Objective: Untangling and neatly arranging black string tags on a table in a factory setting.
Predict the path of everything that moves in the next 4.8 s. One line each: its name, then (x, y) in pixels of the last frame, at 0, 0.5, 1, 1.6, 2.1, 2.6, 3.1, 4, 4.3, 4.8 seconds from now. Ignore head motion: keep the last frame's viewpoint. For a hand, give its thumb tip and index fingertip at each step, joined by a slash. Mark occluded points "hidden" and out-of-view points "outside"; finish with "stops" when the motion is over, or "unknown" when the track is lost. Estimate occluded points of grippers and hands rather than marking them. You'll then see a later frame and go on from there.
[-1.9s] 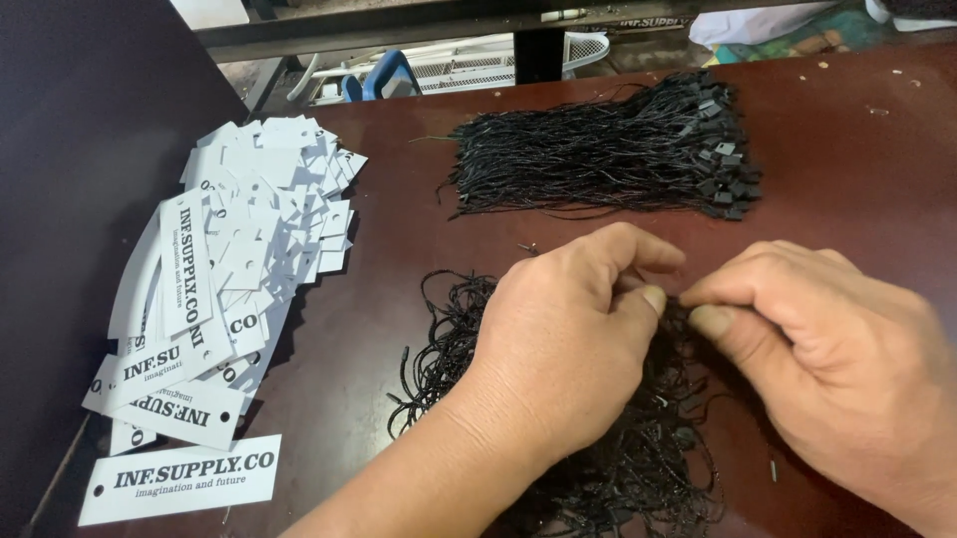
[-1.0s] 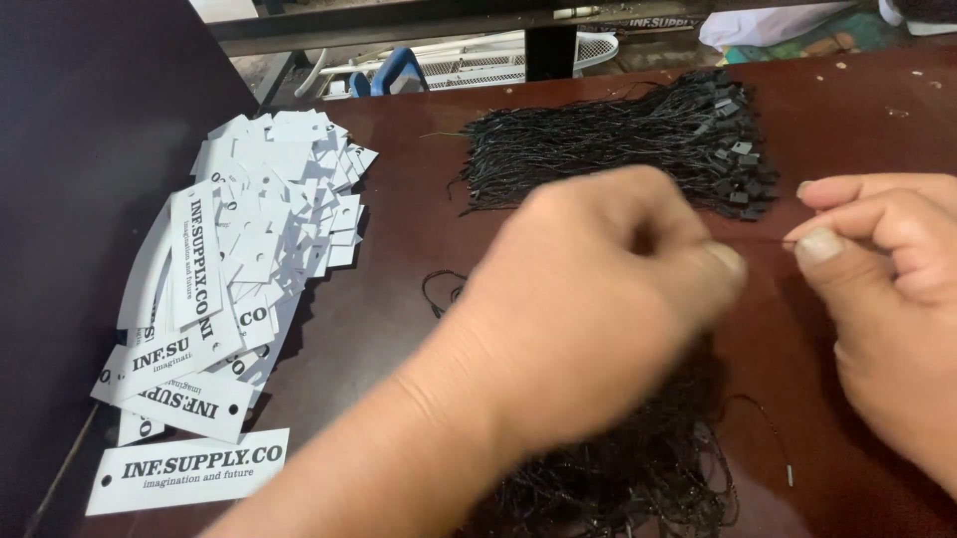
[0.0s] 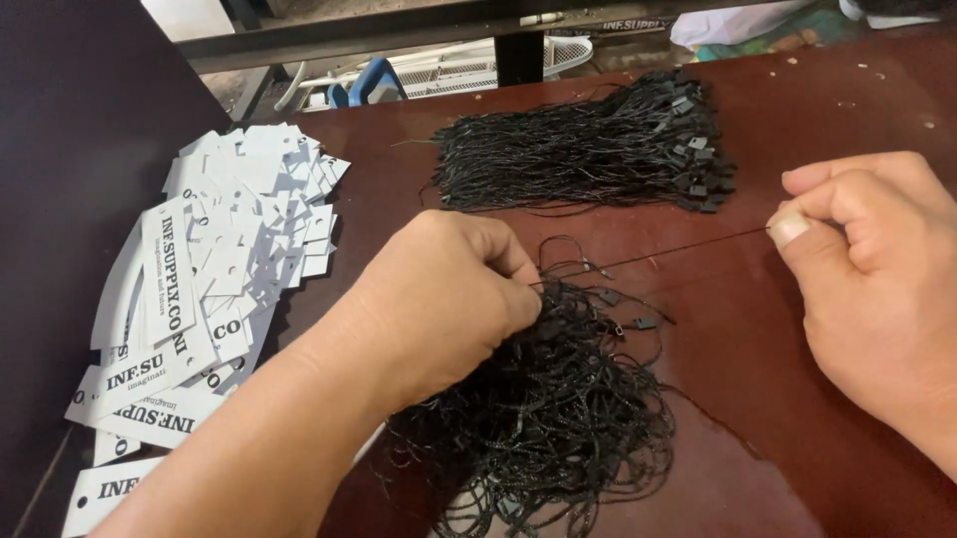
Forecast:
black string tag: (655, 254) (671, 227) (691, 224) (655, 220) (796, 195) (713, 291) (634, 203) (582, 140) (578, 146) (580, 153)
left hand: (517, 308)/(519, 317) (563, 250)/(559, 263) (570, 214)/(554, 263) (506, 247)/(494, 257) (454, 230)/(465, 222) (747, 348)/(729, 324) (467, 195)/(490, 223) (435, 164)/(444, 174) (435, 168)/(441, 174) (443, 173)/(448, 183)
right hand: (792, 214)/(796, 236) (812, 207)/(798, 227) (788, 212)/(775, 229) (836, 199)/(811, 204) (830, 198)/(809, 199) (752, 288)/(737, 264) (813, 197)/(800, 200) (733, 101)/(731, 114) (732, 116)/(720, 132) (723, 126)/(715, 137)

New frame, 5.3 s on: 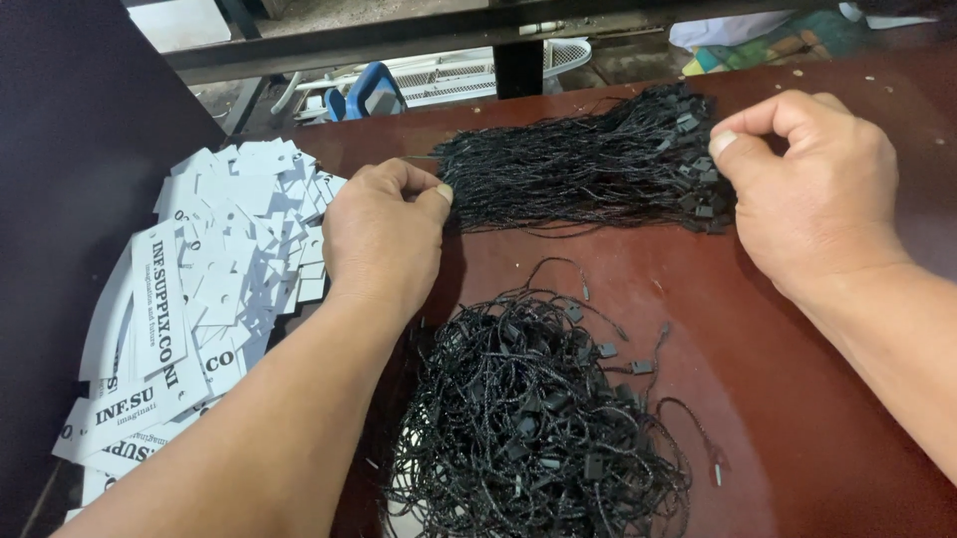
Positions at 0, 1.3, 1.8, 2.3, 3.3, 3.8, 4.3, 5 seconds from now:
black string tag: hidden hidden hidden hidden (580, 294) (608, 292) (608, 282) (674, 221)
left hand: (439, 191)/(443, 204) (670, 343)/(642, 373) (639, 337)/(612, 345) (582, 298)/(571, 321) (564, 258)/(556, 288) (602, 276)/(589, 310) (589, 316)/(624, 275) (550, 308)/(550, 306)
right hand: (736, 141)/(720, 146) (869, 103)/(799, 98) (858, 103)/(794, 104) (838, 109)/(786, 106) (590, 313)/(580, 275) (597, 294)/(628, 295) (609, 286)/(619, 266) (812, 130)/(815, 145)

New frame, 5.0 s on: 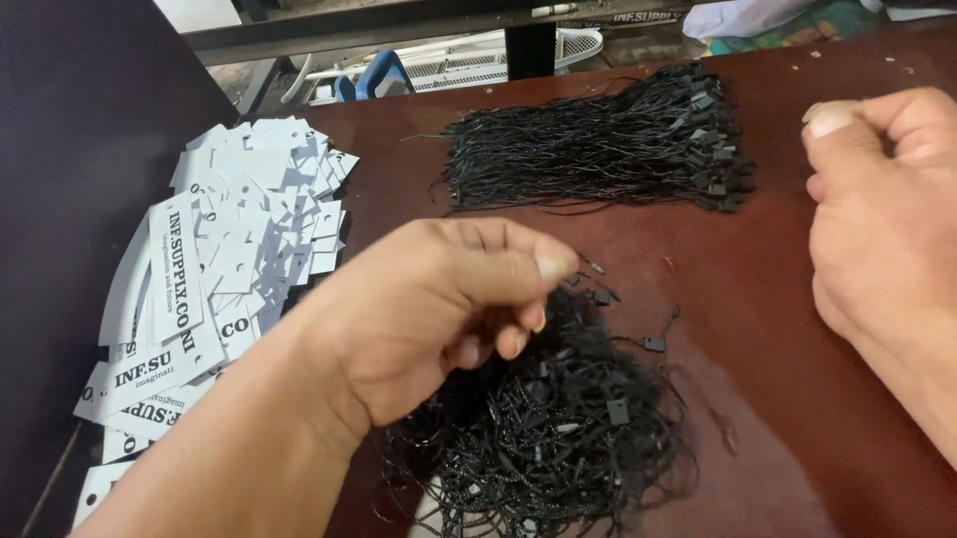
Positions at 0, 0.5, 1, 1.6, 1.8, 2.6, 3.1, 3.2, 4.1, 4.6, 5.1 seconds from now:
black string tag: (688, 197) (603, 148) (600, 126) (594, 132) (593, 132) hidden hidden hidden hidden hidden hidden
tangled pile of black string tags: (541, 415) (541, 415) (541, 415) (541, 415) (541, 415) (541, 415) (558, 423) (554, 408) (567, 405) (573, 403) (575, 409)
left hand: (562, 279)/(562, 277) (447, 164)/(451, 187) (450, 147)/(454, 169) (455, 150)/(461, 167) (455, 153)/(462, 167) (634, 335)/(641, 340) (641, 323)/(642, 339) (608, 250)/(610, 266) (619, 269)/(611, 251) (588, 247)/(582, 239) (610, 262)/(595, 255)
right hand: (830, 108)/(833, 123) (765, 126)/(765, 139) (758, 97)/(745, 108) (746, 103)/(731, 110) (742, 102)/(731, 114) (768, 146)/(759, 127) (774, 141)/(762, 123) (745, 161)/(733, 151) (630, 266)/(646, 278) (657, 236)/(648, 231) (601, 293)/(618, 281)

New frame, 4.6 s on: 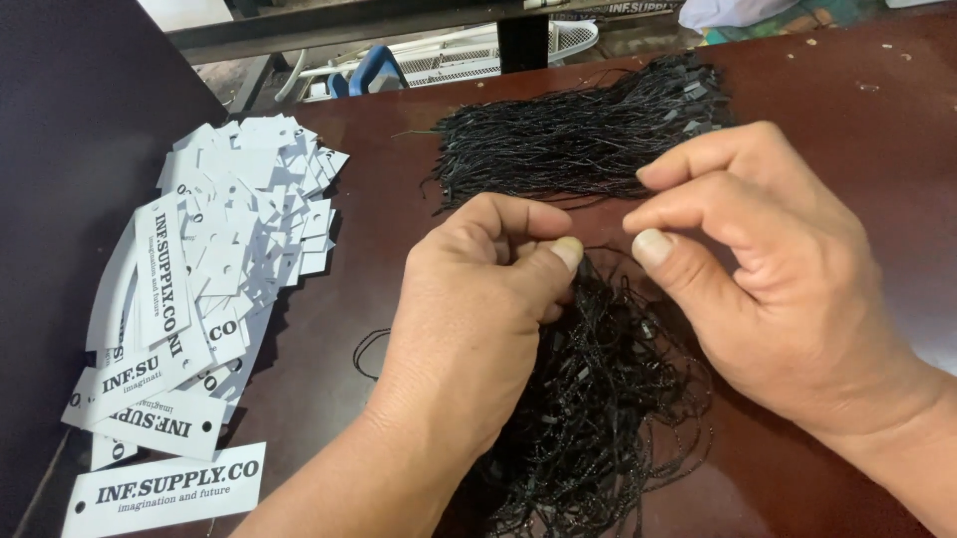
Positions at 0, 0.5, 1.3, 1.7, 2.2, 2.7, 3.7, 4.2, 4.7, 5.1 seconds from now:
black string tag: hidden hidden hidden (642, 272) (638, 288) (686, 258) (640, 215) (647, 230) (663, 236) (668, 233)
tangled pile of black string tags: (565, 400) (567, 407) (562, 391) (563, 392) (565, 392) (567, 402) (540, 387) stops
left hand: (577, 242)/(570, 235) (599, 258)/(583, 250) (510, 252)/(523, 236) (491, 284)/(525, 268) (477, 301)/(512, 266) (581, 302)/(567, 289) (572, 243)/(579, 286) (568, 270)/(585, 284) (616, 241)/(559, 185) (658, 268)/(643, 305)
right hand: (645, 230)/(636, 225) (589, 289)/(606, 277) (640, 248)/(618, 217) (624, 260)/(626, 273) (626, 285)/(600, 266) (676, 224)/(675, 215) (719, 187)/(698, 173) (764, 194)/(712, 187) (674, 221)/(674, 202) (695, 208)/(699, 195)

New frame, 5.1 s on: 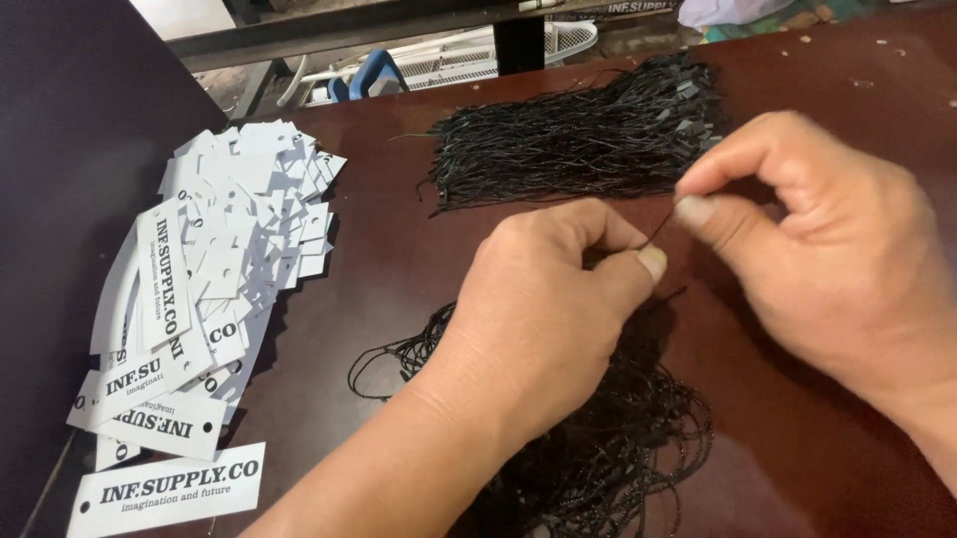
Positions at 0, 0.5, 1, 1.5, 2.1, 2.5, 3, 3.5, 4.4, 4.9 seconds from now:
black string tag: (661, 226) (669, 201) (638, 181) (606, 144) (591, 135) (589, 140) (587, 142) (584, 108) hidden hidden
left hand: (650, 261)/(636, 297) (639, 258)/(631, 286) (499, 213)/(498, 247) (449, 166)/(442, 195) (445, 172)/(452, 185) (441, 169)/(449, 186) (442, 169)/(447, 183) (432, 134)/(435, 155) (422, 119)/(436, 128) (577, 307)/(557, 315)
right hand: (690, 201)/(693, 188) (779, 135)/(787, 140) (793, 137)/(798, 147) (780, 112)/(772, 130) (753, 97)/(741, 103) (742, 99)/(732, 106) (745, 106)/(731, 110) (754, 83)/(734, 90) (752, 62)/(741, 50) (667, 315)/(682, 330)

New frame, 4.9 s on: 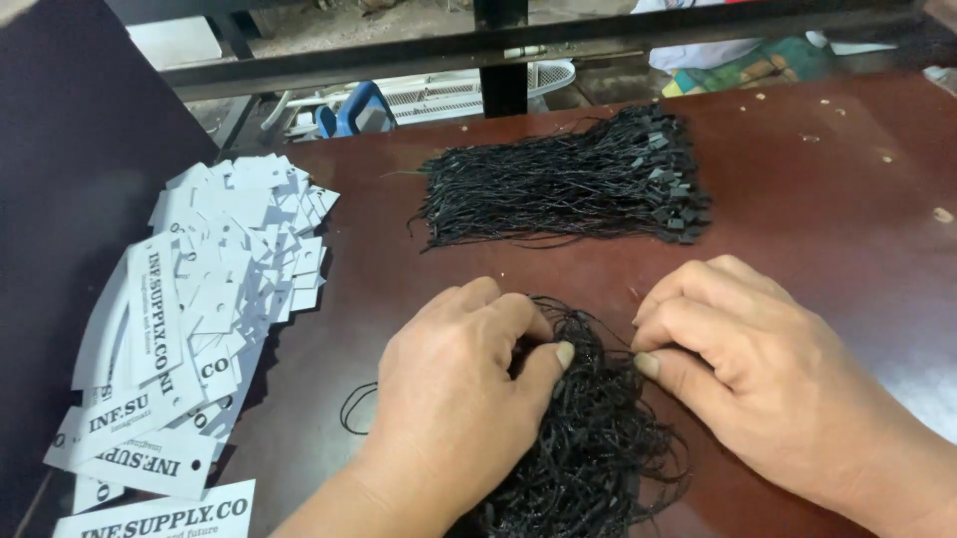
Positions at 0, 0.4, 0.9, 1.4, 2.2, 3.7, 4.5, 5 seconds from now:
black string tag: hidden hidden (642, 317) (667, 290) (656, 286) (564, 248) (561, 245) hidden
black string tag: hidden hidden hidden hidden hidden (643, 308) (644, 314) (696, 329)
tangled pile of black string tags: (546, 426) (546, 426) (544, 446) (545, 456) stops
left hand: (558, 346)/(540, 353) (551, 344)/(543, 342) (552, 341)/(548, 343) (644, 304)/(625, 257) (580, 283)/(553, 349) (446, 249)/(437, 261) (411, 244)/(417, 240) (713, 373)/(685, 210)
right hand: (642, 354)/(655, 368) (655, 338)/(672, 365) (682, 322)/(655, 315) (677, 307)/(685, 284) (734, 280)/(731, 261) (691, 237)/(689, 243) (736, 223)/(720, 221) (727, 330)/(719, 299)

